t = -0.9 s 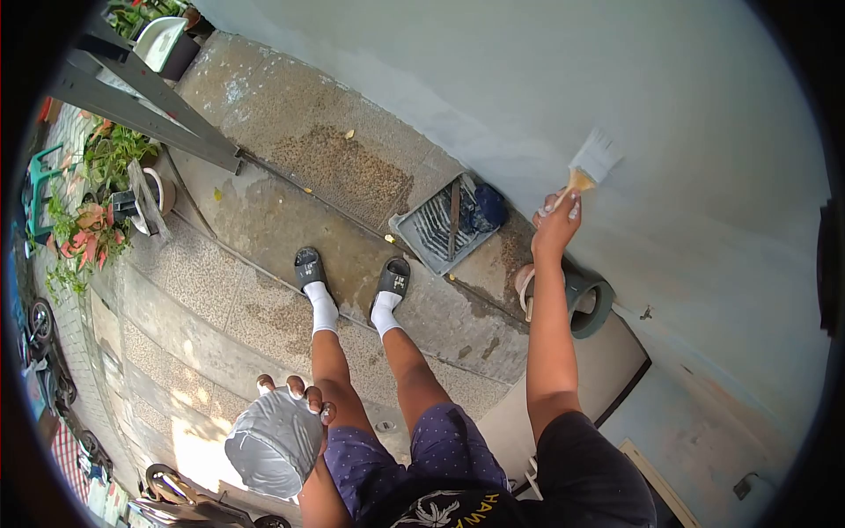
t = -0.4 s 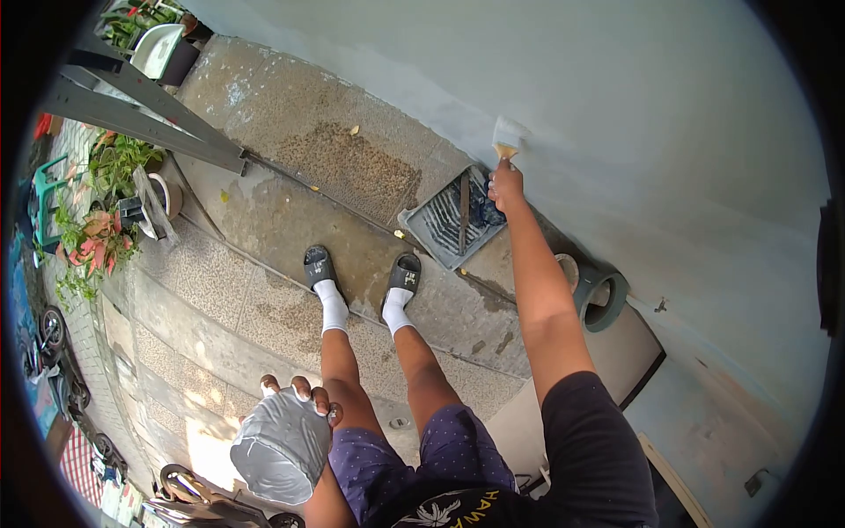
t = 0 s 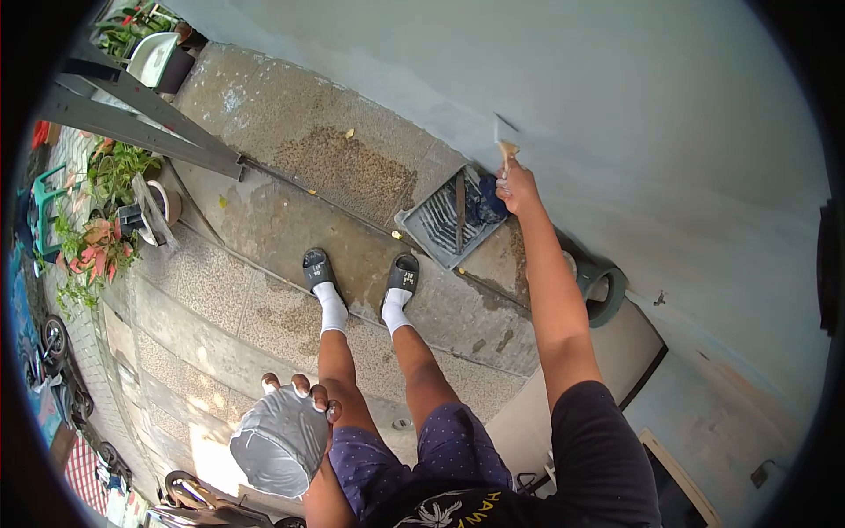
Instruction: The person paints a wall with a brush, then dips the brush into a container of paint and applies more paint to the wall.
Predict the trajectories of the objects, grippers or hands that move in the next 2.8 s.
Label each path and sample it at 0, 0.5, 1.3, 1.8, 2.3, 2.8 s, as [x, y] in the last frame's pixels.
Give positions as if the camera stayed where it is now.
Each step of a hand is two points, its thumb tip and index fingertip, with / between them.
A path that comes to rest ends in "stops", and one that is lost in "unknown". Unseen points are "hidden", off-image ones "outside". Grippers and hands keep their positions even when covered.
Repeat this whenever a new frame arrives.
paintbrush with wooden handle: [507, 144] [557, 141] [538, 143] [507, 143] [545, 145] [513, 166]
right hand: [508, 156]/[501, 169] [550, 156]/[537, 166] [541, 157]/[522, 168] [513, 150]/[500, 165] [547, 160]/[528, 174] [519, 169]/[507, 184]

